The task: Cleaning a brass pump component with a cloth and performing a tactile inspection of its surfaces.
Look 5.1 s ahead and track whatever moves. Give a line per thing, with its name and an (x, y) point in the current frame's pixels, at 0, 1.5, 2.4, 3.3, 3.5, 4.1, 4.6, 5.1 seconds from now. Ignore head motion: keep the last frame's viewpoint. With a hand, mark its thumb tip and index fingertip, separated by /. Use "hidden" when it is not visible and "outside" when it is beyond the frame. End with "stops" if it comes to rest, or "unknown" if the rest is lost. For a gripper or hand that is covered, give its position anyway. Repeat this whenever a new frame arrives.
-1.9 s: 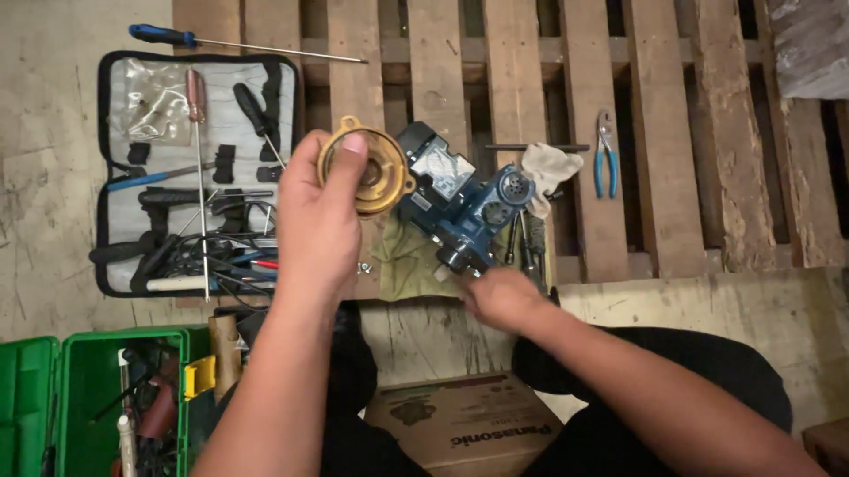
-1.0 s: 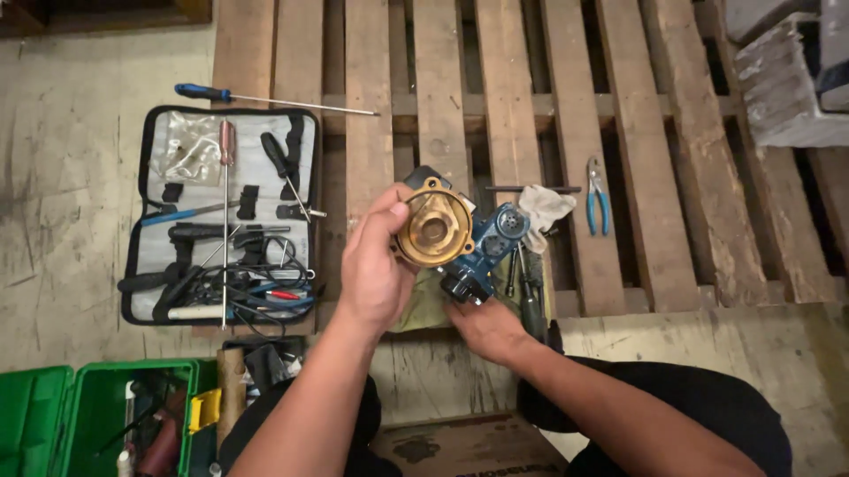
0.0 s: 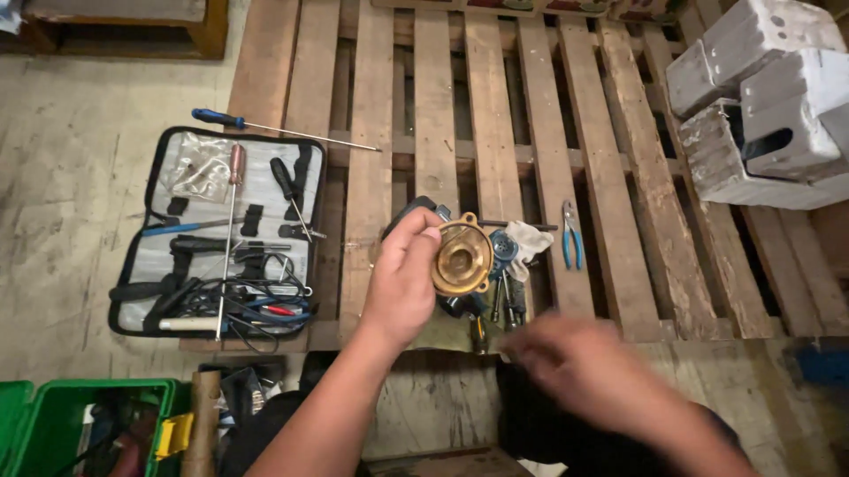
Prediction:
round brass pump cover: (459, 258) (468, 295) (469, 295) (466, 294) (469, 292) (472, 291) (469, 295) (477, 288)
small gray cloth scrap: hidden (467, 304) (469, 309) (466, 308) (465, 307) (470, 303) (483, 302) (492, 288)
left hand: (434, 228)/(436, 253) (434, 227)/(465, 277) (437, 221)/(464, 287) (434, 223)/(460, 282) stops
right hand: (528, 360)/(505, 350) (479, 285)/(481, 292) (480, 291)/(477, 295) (483, 278)/(477, 288) (465, 309)/(473, 284) (473, 306)/(475, 282) (480, 297)/(473, 282) (520, 244)/(500, 269)

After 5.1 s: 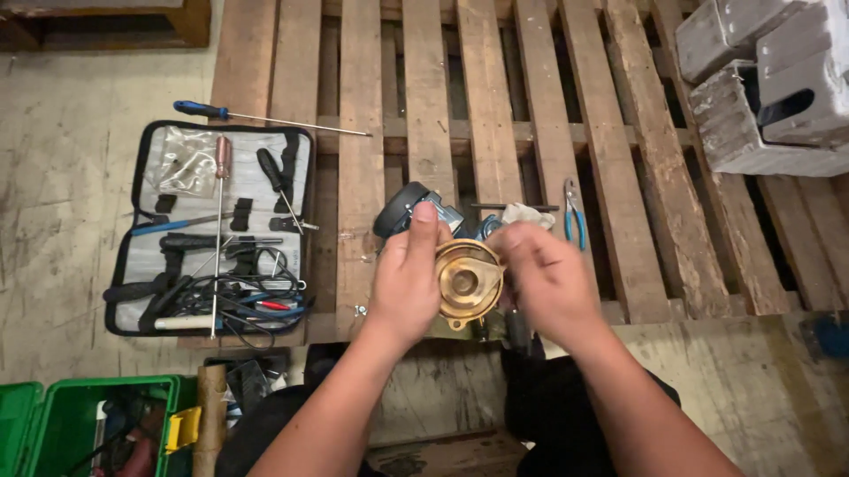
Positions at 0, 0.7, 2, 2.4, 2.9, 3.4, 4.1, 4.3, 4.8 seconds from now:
round brass pump cover: (466, 280) (450, 265) (438, 255) (434, 241) (423, 244) (434, 258) (408, 243) (414, 244) (426, 246)
small gray cloth scrap: (482, 279) (494, 257) hidden hidden (415, 268) (459, 243) (432, 247) (443, 224) (446, 204)
left hand: (420, 207)/(442, 271) (417, 233)/(444, 240) (427, 220)/(449, 170) (413, 220)/(443, 167) (386, 213)/(436, 161) (397, 223)/(461, 188) (367, 216)/(423, 172) (379, 215)/(432, 174) (394, 217)/(444, 178)
right hand: (511, 231)/(491, 257) (509, 256)/(514, 249) (417, 310)/(440, 210) (394, 395)/(427, 259) (409, 317)/(407, 289) (466, 276)/(472, 274) (392, 396)/(424, 272) (400, 370)/(434, 247) (406, 349)/(437, 224)

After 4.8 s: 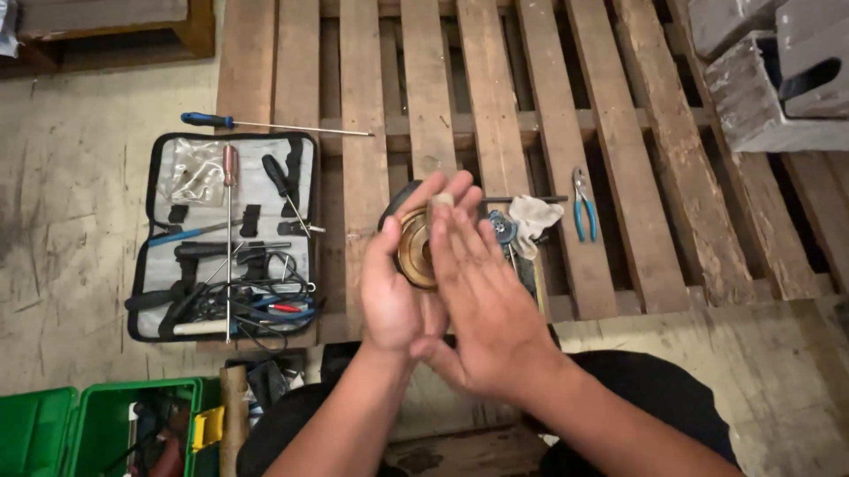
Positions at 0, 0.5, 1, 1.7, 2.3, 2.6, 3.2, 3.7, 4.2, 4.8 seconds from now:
round brass pump cover: (426, 246) (428, 250) (433, 249) (437, 245) (437, 242) (440, 256) (440, 249) (486, 242) (475, 266) (439, 255)
small gray cloth scrap: (442, 204) (447, 213) (463, 245) (454, 212) (437, 239) (452, 226) (486, 249) (532, 231) (504, 226) (457, 225)
left hand: (392, 219)/(442, 177) (398, 223)/(449, 184) (399, 217)/(452, 179) (408, 216)/(458, 179) (409, 222)/(451, 180) (415, 225)/(460, 184) (393, 217)/(425, 164) (449, 239)/(468, 192) (437, 226)/(483, 207) (409, 216)/(455, 199)
right hand: (407, 351)/(434, 225) (408, 347)/(438, 223) (412, 399)/(448, 274) (417, 354)/(445, 237) (392, 403)/(421, 268) (405, 342)/(446, 234) (525, 265)/(503, 247) (528, 237)/(510, 240) (512, 238)/(536, 203) (459, 288)/(457, 239)

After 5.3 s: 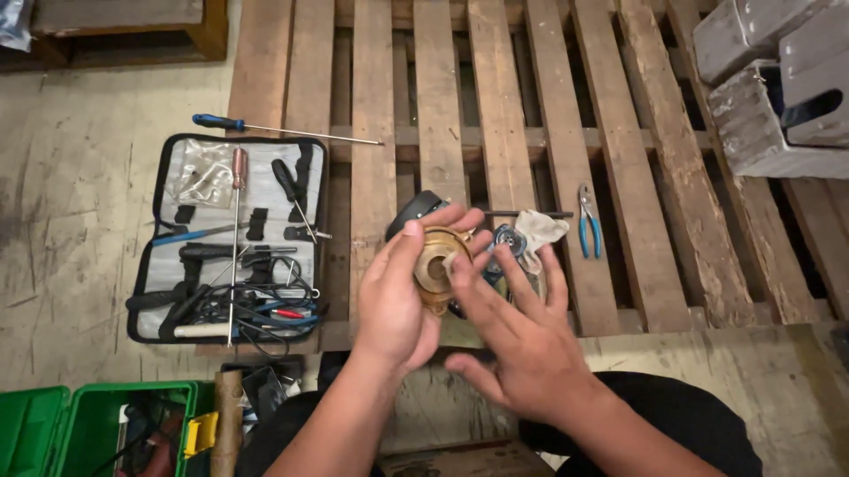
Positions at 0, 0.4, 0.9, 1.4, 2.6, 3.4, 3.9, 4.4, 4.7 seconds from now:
round brass pump cover: (439, 264) (460, 278) (446, 265) stops
small gray cloth scrap: (452, 264) (465, 239) (462, 268) (465, 251) (459, 269) (466, 262) (469, 271) hidden hidden
left hand: (414, 224)/(460, 211) (446, 232)/(486, 223) (424, 223)/(463, 210) (430, 228)/(471, 217) (424, 231)/(465, 219) (429, 229)/(473, 217) (432, 229)/(476, 216) (440, 227)/(482, 219) (430, 226)/(474, 217)
right hand: (443, 361)/(455, 278) (451, 335)/(477, 247) (447, 380)/(460, 286) (449, 362)/(462, 267) (445, 370)/(456, 282) (452, 370)/(463, 275) (455, 375)/(464, 281) (451, 347)/(463, 257) (450, 353)/(459, 262)

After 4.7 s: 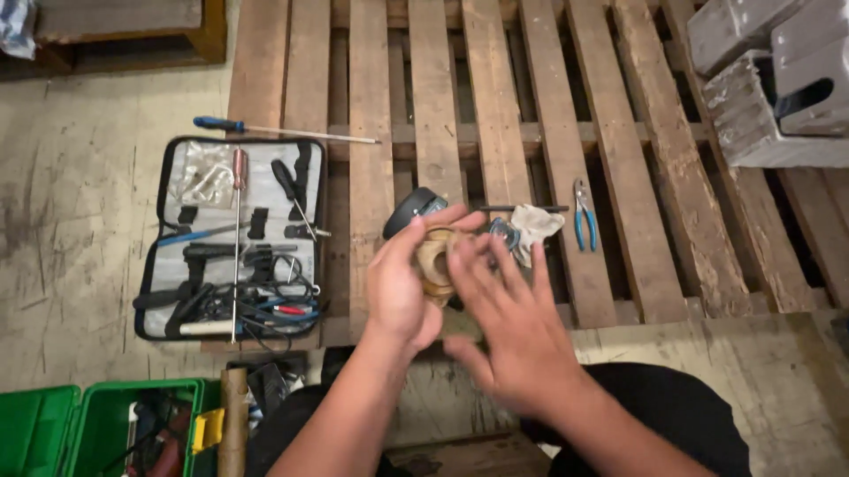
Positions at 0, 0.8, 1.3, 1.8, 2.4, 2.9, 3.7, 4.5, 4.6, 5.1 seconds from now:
round brass pump cover: (442, 261) (432, 255) (430, 248) (448, 252) (474, 230) (489, 250) (504, 254) (502, 256) (499, 257) (507, 258)
small gray cloth scrap: hidden (457, 256) (476, 243) (472, 261) (500, 245) (473, 272) (502, 261) (499, 265) (504, 269) (500, 243)
left hand: (421, 219)/(464, 210) (408, 216)/(451, 203) (414, 215)/(440, 197) (432, 219)/(449, 199) (484, 248)/(454, 190) (466, 246)/(476, 218) (468, 240)/(480, 227) (465, 246)/(478, 232) (463, 244)/(474, 230) (481, 252)/(495, 238)
right hand: (442, 342)/(449, 254) (461, 293)/(454, 269) (502, 249)/(492, 246) (452, 264)/(480, 229) (481, 246)/(485, 226) (475, 272)/(494, 220) (491, 257)/(502, 220) (492, 261)/(501, 227) (487, 269)/(498, 228) (499, 244)/(499, 228)

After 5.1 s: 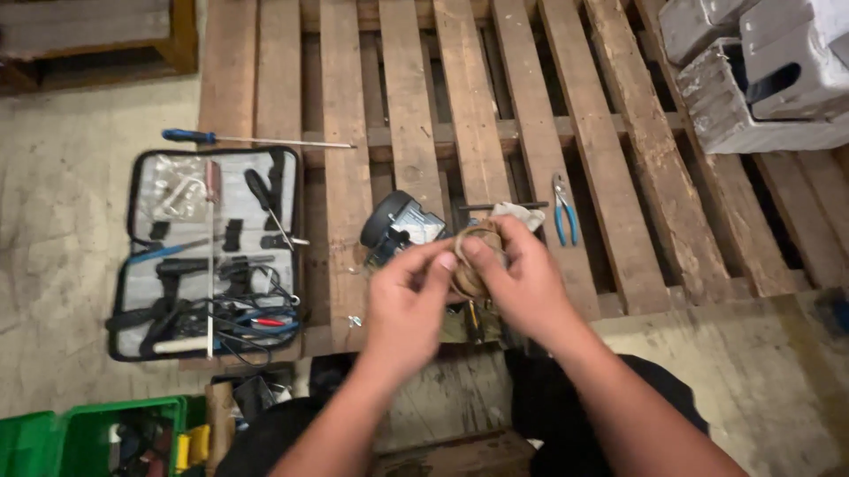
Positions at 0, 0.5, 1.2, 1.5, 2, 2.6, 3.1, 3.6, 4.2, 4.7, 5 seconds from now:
round brass pump cover: (478, 260) (463, 261) (456, 259) (458, 258) (455, 256) (458, 253) (465, 258) (471, 265) (462, 263) (448, 268) (452, 273)
small gray cloth scrap: (471, 245) (463, 269) (463, 254) (466, 247) (453, 279) (460, 282) (450, 283) (472, 295) (475, 287) (512, 223) (502, 238)
left hand: (450, 256)/(464, 241) (438, 251)/(450, 239) (424, 242)/(440, 233) (430, 242)/(445, 232) (419, 239)/(435, 225) (421, 232)/(438, 223) (426, 235)/(443, 227) (437, 240)/(452, 232) (429, 233)/(440, 224) (414, 232)/(429, 219) (429, 236)/(440, 225)
right hand: (469, 246)/(471, 230) (464, 262)/(463, 230) (451, 250)/(456, 228) (457, 243)/(459, 232) (446, 274)/(458, 225) (451, 280)/(460, 225) (439, 286)/(465, 236) (455, 294)/(473, 241) (472, 272)/(466, 234) (521, 220)/(512, 224) (506, 233)/(493, 221)

